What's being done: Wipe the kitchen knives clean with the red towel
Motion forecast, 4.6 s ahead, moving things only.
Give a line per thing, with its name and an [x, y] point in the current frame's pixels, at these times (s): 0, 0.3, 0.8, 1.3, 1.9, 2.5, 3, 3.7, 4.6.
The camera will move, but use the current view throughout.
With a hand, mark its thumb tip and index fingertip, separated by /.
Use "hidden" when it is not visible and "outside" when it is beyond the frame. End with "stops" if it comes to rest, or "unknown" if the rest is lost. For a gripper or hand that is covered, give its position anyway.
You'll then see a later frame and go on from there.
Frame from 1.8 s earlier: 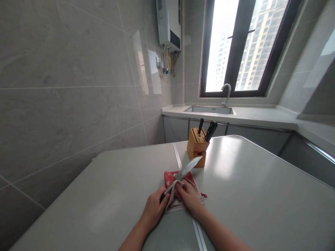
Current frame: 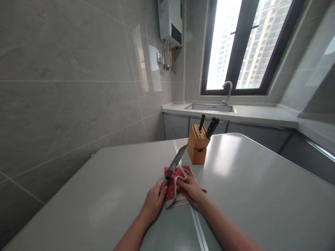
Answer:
kitchen knife with black handle: [173, 167] [175, 168] [183, 175] [182, 172] [180, 171] [182, 175] [180, 173] [180, 173] [173, 169]
left hand: [166, 187]/[168, 190] [168, 188]/[169, 190] [171, 192]/[171, 190] [170, 190]/[171, 193] [169, 190]/[171, 193] [171, 192]/[173, 191] [169, 191]/[170, 192] [169, 191]/[171, 193] [166, 186]/[168, 190]

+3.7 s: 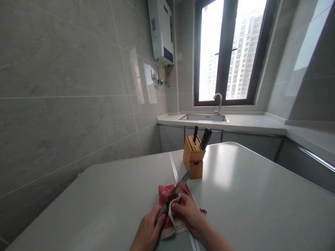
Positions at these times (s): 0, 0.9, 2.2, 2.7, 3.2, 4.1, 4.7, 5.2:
kitchen knife with black handle: [176, 190] [168, 186] [169, 188] [180, 195] [180, 195] [175, 188] [181, 195] [179, 194]
red and white towel: [174, 208] [175, 212] [175, 213] [174, 218] stops
left hand: [164, 215]/[166, 218] [161, 209]/[163, 214] [162, 210]/[163, 213] [166, 217]/[168, 211] [165, 216]/[167, 210] [163, 213]/[165, 212] [166, 216]/[165, 217] [165, 216]/[165, 217]
right hand: [171, 205]/[170, 200] [177, 197]/[175, 190] [179, 189]/[170, 193] [170, 211]/[169, 203] [170, 209]/[169, 202] [172, 209]/[170, 200] [172, 211]/[174, 201] [172, 207]/[171, 198]

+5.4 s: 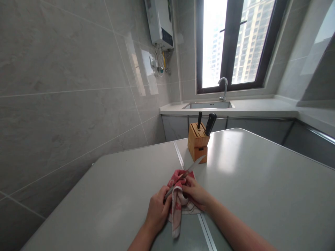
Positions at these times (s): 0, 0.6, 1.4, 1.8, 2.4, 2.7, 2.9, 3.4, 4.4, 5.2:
kitchen knife with black handle: [184, 176] [177, 172] [187, 179] [187, 178] [181, 173] [176, 169] [182, 173] stops
right hand: [178, 187]/[177, 179] [178, 189]/[177, 181] [179, 189]/[181, 182] [179, 187]/[181, 184] [179, 185]/[179, 182] [179, 185]/[179, 183] [179, 188]/[176, 180] stops

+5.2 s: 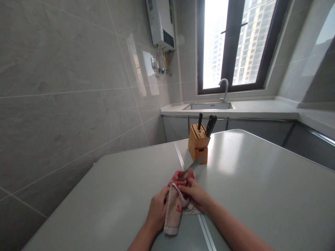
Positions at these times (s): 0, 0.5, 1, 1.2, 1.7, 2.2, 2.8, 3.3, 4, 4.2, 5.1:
kitchen knife with black handle: [184, 176] [183, 178] [182, 180] [177, 181] [174, 178] [167, 171] [175, 174] [182, 180] [181, 179] [177, 175] [181, 183]
red and white towel: [177, 199] [178, 197] [180, 193] [183, 187] [194, 180] [183, 191] [181, 193] [182, 194] [180, 194] [181, 193] [181, 198]
left hand: [173, 195]/[175, 195] [173, 196]/[174, 198] [164, 187]/[164, 199] [160, 185]/[160, 193] [157, 183]/[157, 191] [154, 182]/[156, 187] [161, 183]/[160, 190] [173, 192]/[172, 195] [166, 186]/[166, 195] [164, 186]/[164, 194] [173, 193]/[175, 191]
right hand: [179, 187]/[176, 181] [181, 183]/[179, 175] [185, 175]/[182, 170] [190, 170]/[189, 168] [201, 163]/[201, 162] [187, 176]/[184, 172] [184, 180]/[181, 174] [181, 184]/[179, 176] [182, 180]/[179, 176] [184, 176]/[182, 174] [178, 190]/[176, 184]

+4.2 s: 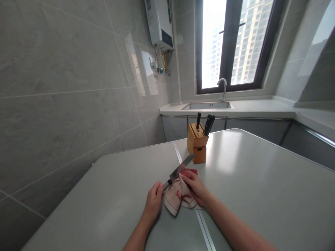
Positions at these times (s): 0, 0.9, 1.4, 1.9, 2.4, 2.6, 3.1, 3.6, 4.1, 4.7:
kitchen knife with black handle: [176, 174] [179, 182] [183, 177] [183, 175] [183, 175] [182, 176] [186, 172] stops
left hand: [163, 185]/[163, 193] [172, 192]/[174, 190] [164, 186]/[165, 195] [165, 185]/[165, 198] [166, 186]/[166, 198] [168, 188]/[167, 199] [172, 192]/[167, 198] [174, 195]/[167, 202] [175, 197]/[166, 203] [176, 197]/[165, 200]
right hand: [183, 175]/[180, 173] [177, 189]/[175, 182] [180, 181]/[178, 177] [180, 180]/[178, 176] [180, 182]/[177, 176] [179, 182]/[177, 178] [180, 183]/[177, 177] [179, 185]/[175, 178] [178, 184]/[175, 177] [180, 181]/[176, 176]

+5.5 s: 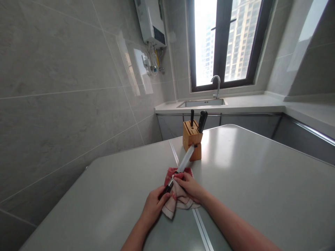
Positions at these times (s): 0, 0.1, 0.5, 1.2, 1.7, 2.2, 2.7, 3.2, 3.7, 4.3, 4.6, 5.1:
right hand: [175, 178]/[174, 176] [175, 178]/[174, 176] [175, 177]/[174, 176] [175, 178]/[174, 178] [174, 181]/[174, 181] [172, 184]/[170, 182] [173, 182]/[171, 179] [173, 183]/[171, 181] [172, 186]/[169, 182] [172, 183]/[171, 179] stops

